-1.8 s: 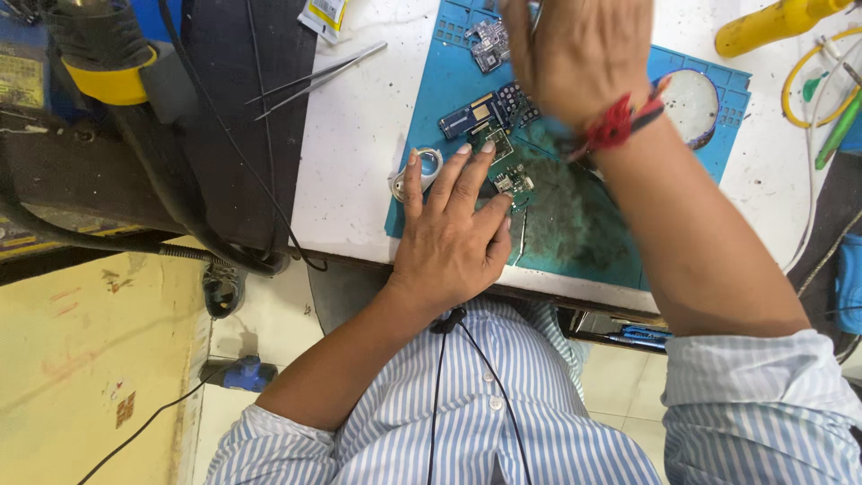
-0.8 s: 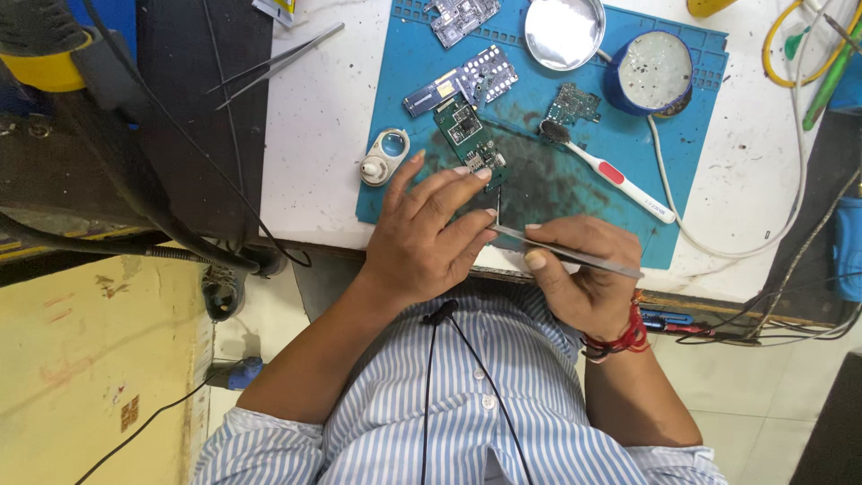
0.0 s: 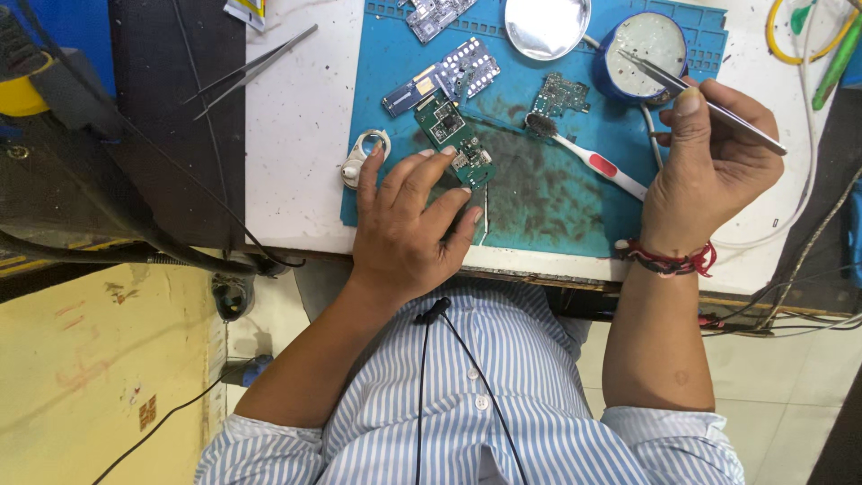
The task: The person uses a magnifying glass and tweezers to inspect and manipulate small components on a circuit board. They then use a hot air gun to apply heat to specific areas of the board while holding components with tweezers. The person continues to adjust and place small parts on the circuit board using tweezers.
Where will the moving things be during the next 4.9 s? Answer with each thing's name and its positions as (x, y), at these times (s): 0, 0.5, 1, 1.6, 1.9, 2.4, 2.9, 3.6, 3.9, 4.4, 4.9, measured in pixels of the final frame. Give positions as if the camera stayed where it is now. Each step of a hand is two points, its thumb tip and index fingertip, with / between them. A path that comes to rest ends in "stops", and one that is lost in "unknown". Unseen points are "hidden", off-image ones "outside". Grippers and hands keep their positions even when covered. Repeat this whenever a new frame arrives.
straight silver metal tweezers: (703, 104) (718, 108) (716, 105) (704, 106) (704, 106) (722, 111) (584, 218) (537, 230) (535, 230) stops
right hand: (691, 90)/(707, 84) (700, 94)/(712, 93) (707, 96)/(718, 92) (693, 97)/(705, 94) (697, 98)/(706, 96) (716, 112)/(726, 103) (588, 226)/(592, 216) (534, 233)/(547, 221) (533, 233)/(543, 222) (530, 235)/(540, 225) (526, 236)/(537, 227)

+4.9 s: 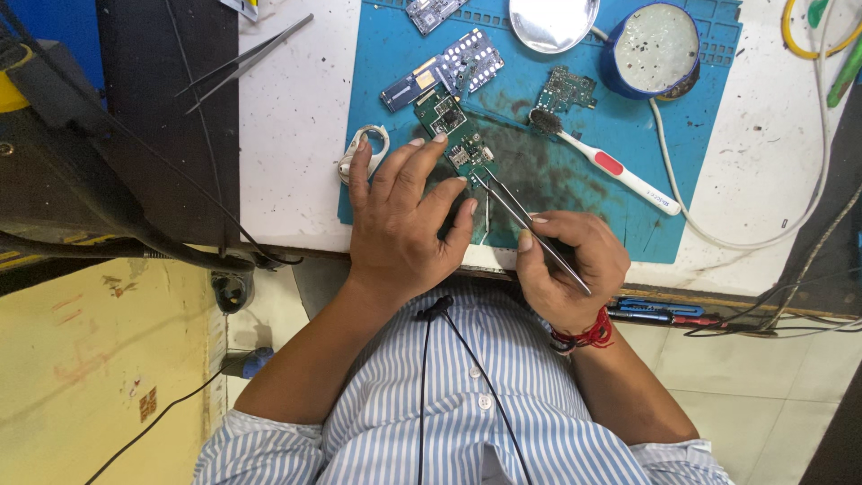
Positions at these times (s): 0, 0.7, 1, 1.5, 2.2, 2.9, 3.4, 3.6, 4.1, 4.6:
right hand: (528, 233)/(540, 225) (523, 234)/(533, 229) (526, 228)/(534, 226) (522, 234)/(532, 231) (517, 240)/(526, 236) (524, 236)/(533, 230) (524, 236)/(532, 233) (526, 237)/(534, 234) (533, 236)/(541, 233) (533, 237)/(542, 236)

